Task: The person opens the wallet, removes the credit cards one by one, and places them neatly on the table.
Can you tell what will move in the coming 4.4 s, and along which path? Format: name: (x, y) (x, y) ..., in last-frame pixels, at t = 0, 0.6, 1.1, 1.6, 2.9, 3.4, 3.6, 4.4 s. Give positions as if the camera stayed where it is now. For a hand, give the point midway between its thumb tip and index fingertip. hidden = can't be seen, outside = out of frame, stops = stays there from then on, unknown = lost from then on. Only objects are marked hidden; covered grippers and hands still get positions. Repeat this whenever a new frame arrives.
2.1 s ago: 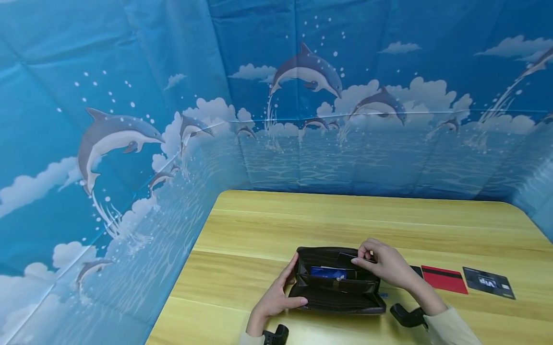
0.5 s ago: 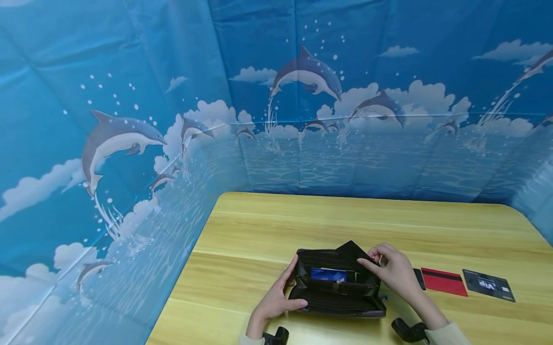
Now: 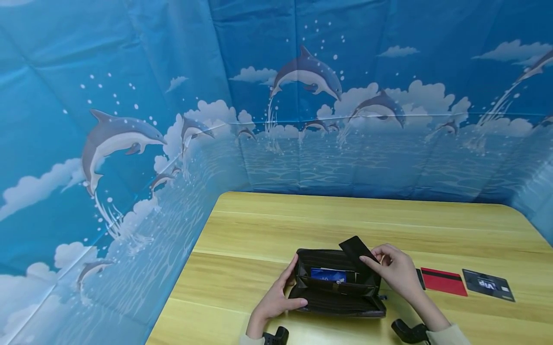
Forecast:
plain black card: (359, 253) (366, 248) (389, 243) (396, 248) (413, 288) (413, 299) stops
right hand: (375, 259) (381, 254) (403, 246) (410, 250) (433, 281) (430, 299) unknown

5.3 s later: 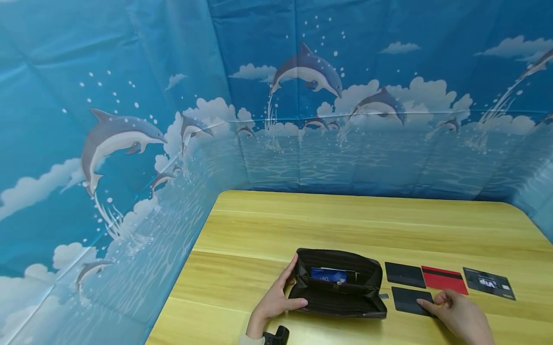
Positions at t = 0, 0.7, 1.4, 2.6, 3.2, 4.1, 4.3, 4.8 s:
right hand: (434, 302) (418, 268) (353, 271) stops

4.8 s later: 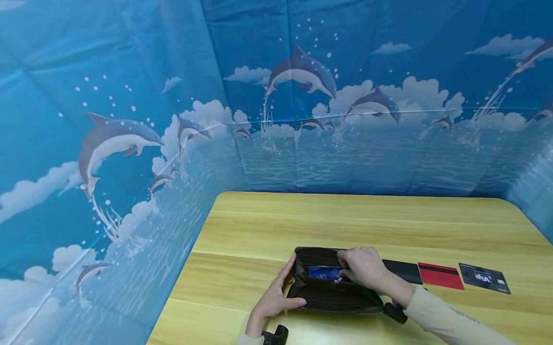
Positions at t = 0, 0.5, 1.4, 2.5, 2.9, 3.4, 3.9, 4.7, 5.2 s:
blue VIP card: (326, 273) (327, 272) (325, 270) (321, 264) (321, 259) (327, 255) (336, 250) (364, 242) (404, 245)
right hand: (350, 271) (348, 271) (349, 270) (346, 268) (346, 264) (351, 257) (359, 249) (390, 238) (430, 240)

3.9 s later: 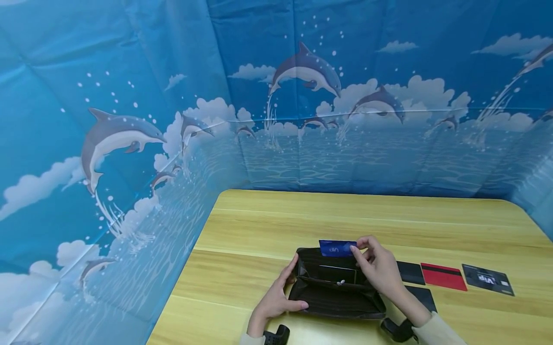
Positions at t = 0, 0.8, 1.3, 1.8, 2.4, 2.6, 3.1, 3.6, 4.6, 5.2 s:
blue VIP card: (339, 249) (368, 241) (408, 245) (431, 270) (457, 302) stops
right hand: (362, 249) (394, 238) (434, 240) (459, 264) (489, 298) (489, 299) (489, 304) stops

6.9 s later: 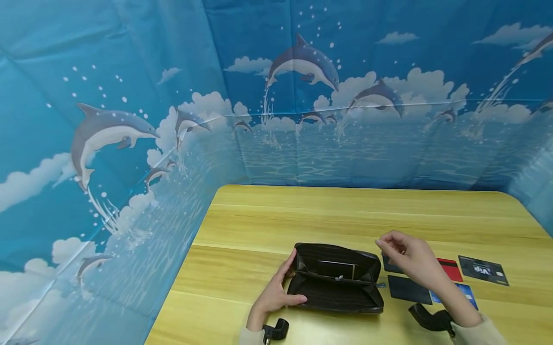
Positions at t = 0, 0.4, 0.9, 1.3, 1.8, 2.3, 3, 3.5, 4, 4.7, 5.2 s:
right hand: (386, 245) (342, 259) (340, 266) (339, 265) (340, 270) (345, 271) (349, 268) (349, 266) stops

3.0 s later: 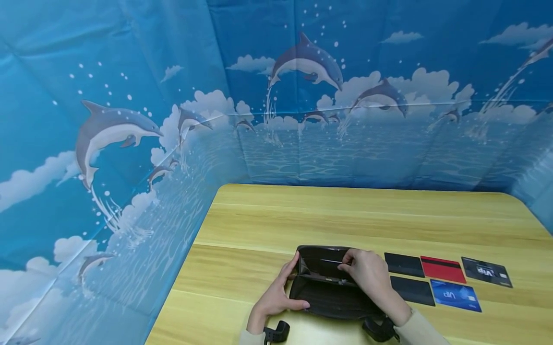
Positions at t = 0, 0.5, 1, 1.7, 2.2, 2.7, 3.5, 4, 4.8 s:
black card with magnetic stripe: (334, 268) (334, 266) (334, 264) (334, 262) (332, 262) (333, 258) (336, 255) (340, 249) (343, 249)
right hand: (350, 267) (350, 266) (350, 264) (350, 263) (348, 262) (350, 260) (355, 253) (358, 248) (359, 252)

